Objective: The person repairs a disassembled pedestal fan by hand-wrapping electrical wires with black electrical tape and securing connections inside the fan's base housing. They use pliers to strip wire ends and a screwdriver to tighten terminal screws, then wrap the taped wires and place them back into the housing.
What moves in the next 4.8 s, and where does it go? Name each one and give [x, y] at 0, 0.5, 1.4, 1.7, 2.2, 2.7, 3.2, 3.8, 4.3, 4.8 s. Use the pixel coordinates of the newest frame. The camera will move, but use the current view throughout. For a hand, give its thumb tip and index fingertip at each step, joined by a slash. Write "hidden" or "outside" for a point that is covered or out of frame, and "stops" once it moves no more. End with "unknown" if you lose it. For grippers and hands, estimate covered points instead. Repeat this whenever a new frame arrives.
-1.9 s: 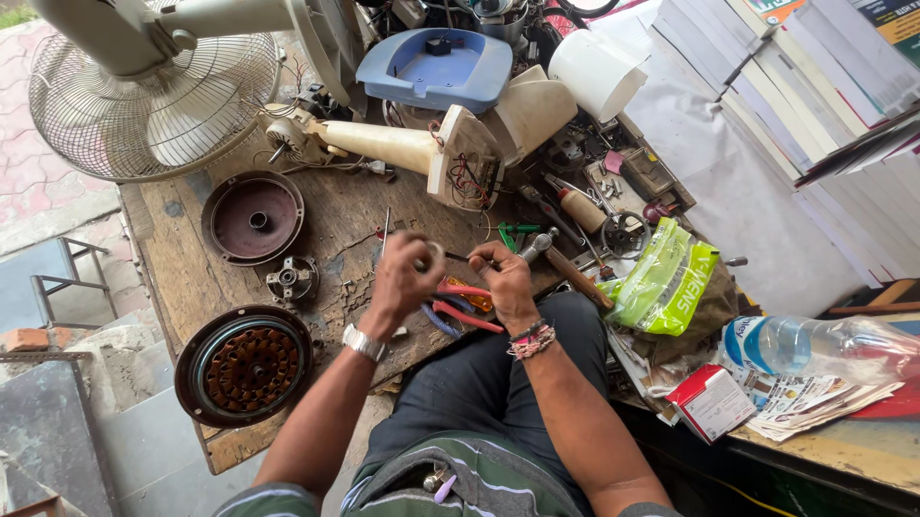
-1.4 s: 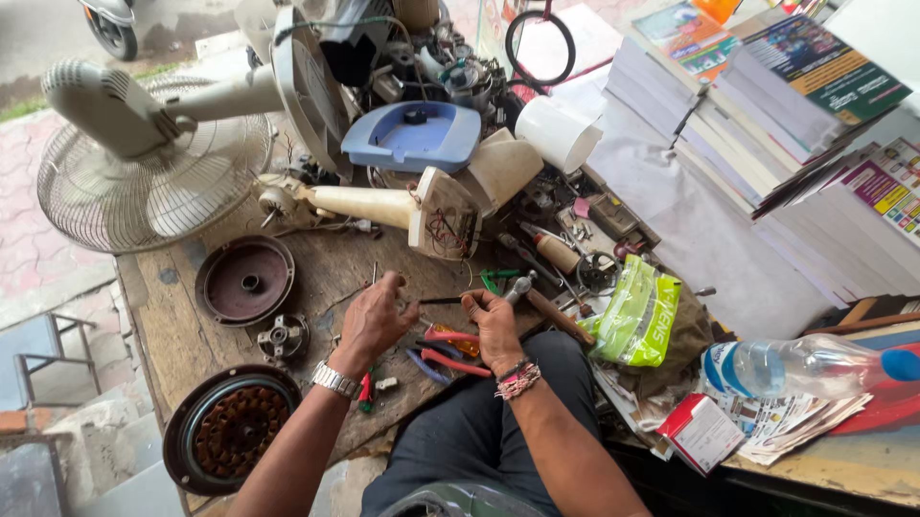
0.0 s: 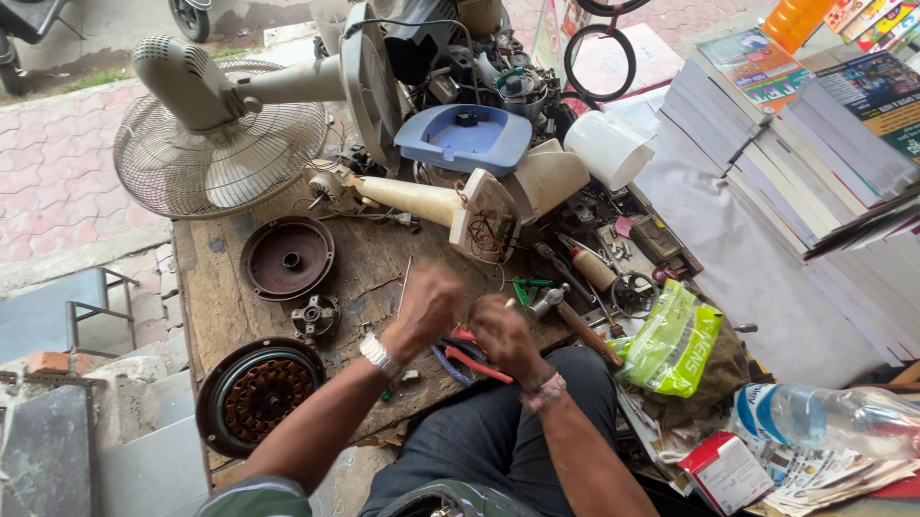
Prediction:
cream fan stand with open base housing: [443, 207] [443, 207] [398, 195] [393, 195] stops
strip of black electrical tape: hidden hidden [496, 204] [481, 196] [477, 195] [473, 205] hidden hidden hidden hidden
left hand: [442, 280]/[437, 287] [446, 314]/[449, 281] [445, 209]/[450, 210] [448, 210]/[449, 214] [458, 218]/[452, 213] [455, 213]/[456, 215] [458, 215]/[464, 214] stops
right hand: [469, 334]/[468, 333] [489, 300]/[499, 277] [484, 219]/[495, 192] [469, 209]/[487, 180] [462, 215]/[487, 180] [483, 205]/[521, 188] [463, 221]/[468, 214] [477, 212]/[485, 211] [473, 218]/[480, 210] [483, 230]/[487, 211]

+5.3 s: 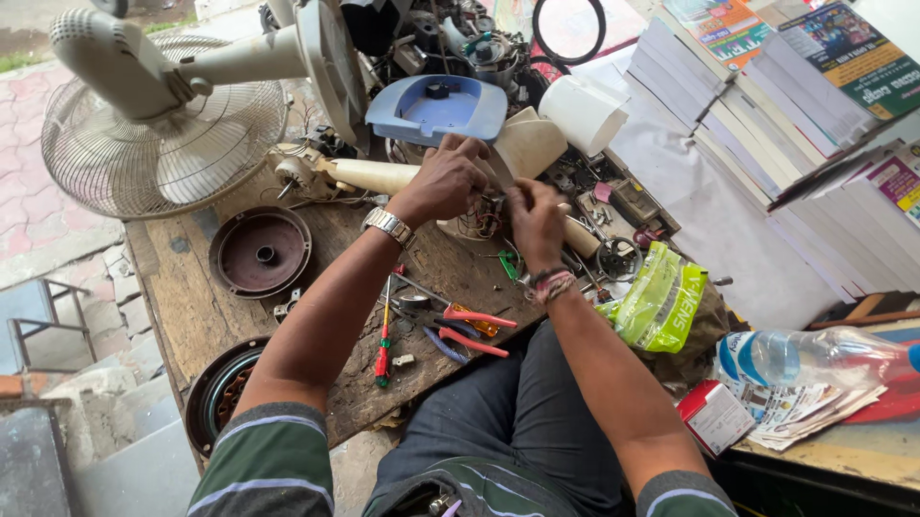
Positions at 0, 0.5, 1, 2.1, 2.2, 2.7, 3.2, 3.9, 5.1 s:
cream fan stand with open base housing: [408, 178] [408, 178] [407, 176] [410, 177] [409, 178] [405, 175] [413, 176] [447, 181] [453, 192]
left hand: [479, 197]/[486, 196] [480, 198]/[490, 195] [478, 194]/[484, 194] [480, 194]/[494, 188] [482, 196]/[493, 190] [476, 191]/[489, 188] [490, 201]/[508, 164] [475, 162]/[468, 167] [459, 158]/[452, 162]
right hand: [511, 188]/[514, 186] [491, 200]/[481, 206] [497, 199]/[494, 187] [486, 202]/[491, 191] [486, 201]/[488, 195] [491, 199]/[496, 187] [493, 198]/[495, 194] [499, 273]/[497, 267] [503, 279]/[501, 271]

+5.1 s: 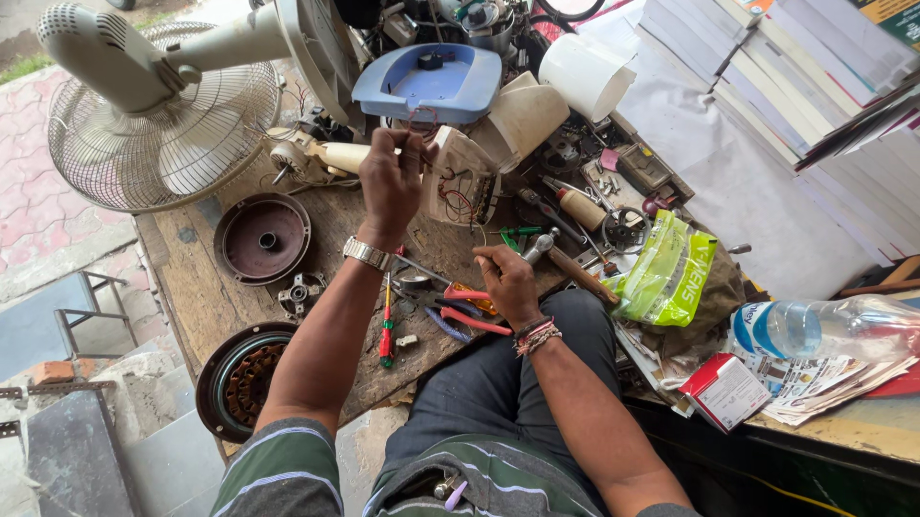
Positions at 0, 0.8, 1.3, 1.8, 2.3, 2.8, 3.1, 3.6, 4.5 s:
short piece of thin wire: [484, 244] [479, 237] [483, 244] [467, 254] hidden hidden hidden [470, 245] [451, 254]
left hand: [419, 134]/[413, 140] [446, 261]/[442, 260] [468, 251]/[472, 253] [430, 251]/[442, 266] [444, 267]/[436, 262] [487, 284]/[484, 268] [474, 264]/[477, 243] [463, 254]/[466, 248] [451, 261]/[451, 256]
right hand: [480, 260]/[478, 251] [475, 256]/[485, 248] [499, 249]/[503, 242] [493, 261]/[497, 256] [522, 241]/[527, 230] [479, 243]/[480, 235] [483, 261]/[483, 251] [480, 259]/[483, 239] [512, 231]/[514, 234]

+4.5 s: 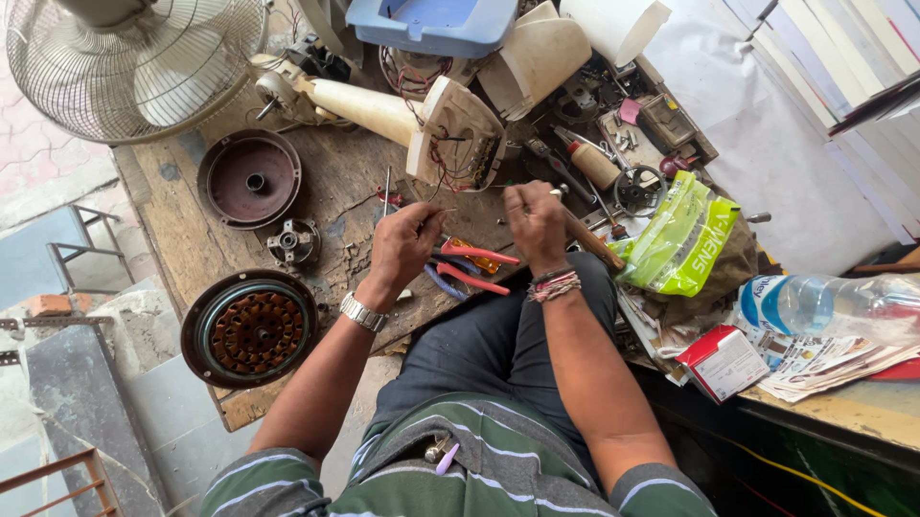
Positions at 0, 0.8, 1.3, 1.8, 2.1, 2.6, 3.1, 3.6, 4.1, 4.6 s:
short piece of thin wire: [443, 210] hidden hidden [466, 190] [470, 189] [485, 210] [484, 199] [493, 205] stops
red-handled pliers: [460, 261] [448, 255] [439, 258] [507, 231] [505, 246] [503, 265] [523, 255] [502, 256] [511, 248] [516, 235]
left hand: [442, 217]/[443, 212] [433, 190]/[439, 192] [430, 191]/[438, 194] [462, 202]/[465, 195] [463, 200]/[463, 193] [481, 223]/[478, 211] [474, 212]/[473, 201] [487, 213]/[486, 207] [487, 214]/[490, 209] [493, 207]/[490, 204]
right hand: [510, 188]/[512, 191] [460, 284]/[450, 253] [467, 288]/[460, 268] [503, 271]/[497, 241] [503, 285]/[494, 241] [495, 280]/[485, 262] [536, 254]/[516, 248] [492, 299]/[487, 251] [494, 265]/[499, 240] [498, 256]/[505, 238]

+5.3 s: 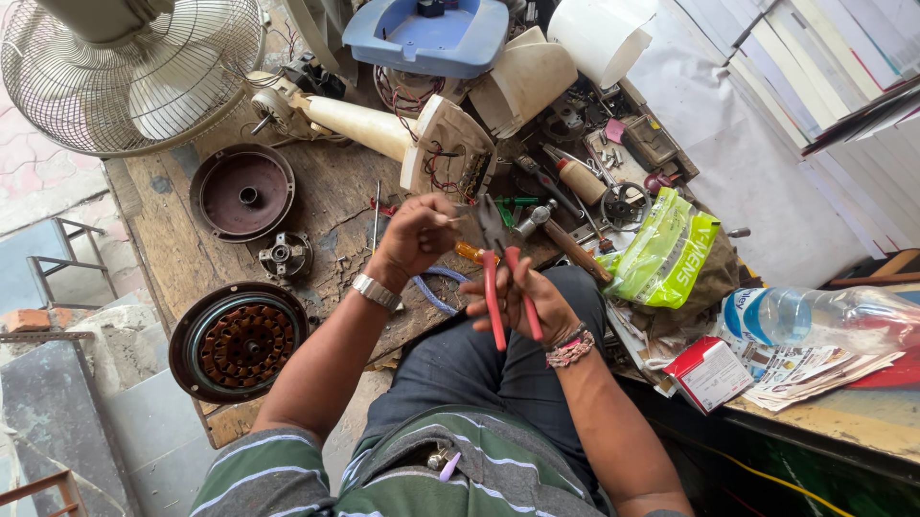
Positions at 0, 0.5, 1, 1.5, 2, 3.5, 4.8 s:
short piece of thin wire: [454, 218] [458, 231] [461, 243] [464, 239] stops
red-handled pliers: [502, 261] [457, 286] [453, 266] stops
left hand: [443, 213]/[445, 218] [461, 258]/[464, 248] [453, 257]/[459, 245] [445, 241]/[453, 231] [451, 239]/[455, 241] [447, 243]/[450, 242] [458, 247]/[463, 242]
right hand: [527, 262]/[499, 284] [456, 298]/[462, 276] [467, 255]/[463, 231] [478, 243]/[471, 252] [471, 243]/[476, 234] [475, 252]/[477, 252] [470, 245]/[474, 235]

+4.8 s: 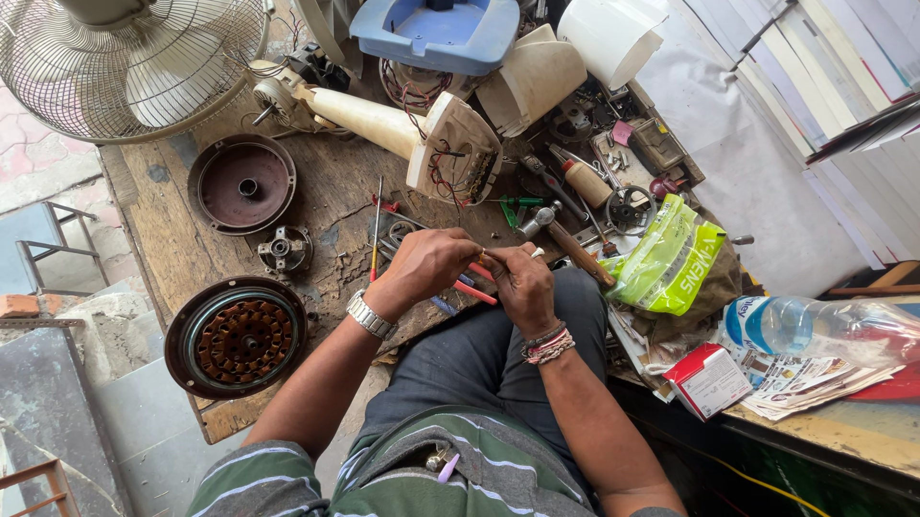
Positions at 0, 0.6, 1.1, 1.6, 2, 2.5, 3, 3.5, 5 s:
cream fan stand with open base housing: [410, 135] [410, 135] [410, 135] [410, 135] [415, 111] [413, 98] [412, 101] [410, 99] [413, 118]
short piece of thin wire: [483, 251] [483, 257] [495, 250] [496, 202] [501, 159] [503, 148] [502, 149] [497, 140] hidden
left hand: [471, 260]/[476, 255] [470, 267]/[476, 264] [487, 262]/[489, 252] [481, 206]/[469, 172] [473, 117]/[465, 70] [459, 93]/[458, 57] [458, 96]/[458, 62] [458, 97]/[457, 61] [491, 176]/[490, 157]
right hand: [484, 259]/[488, 249] [488, 262]/[496, 267] [495, 261]/[496, 241] [525, 192]/[526, 186] [505, 157]/[510, 154] [509, 150]/[511, 148] [506, 151]/[508, 150] [498, 145]/[500, 141] [498, 134]/[501, 132]

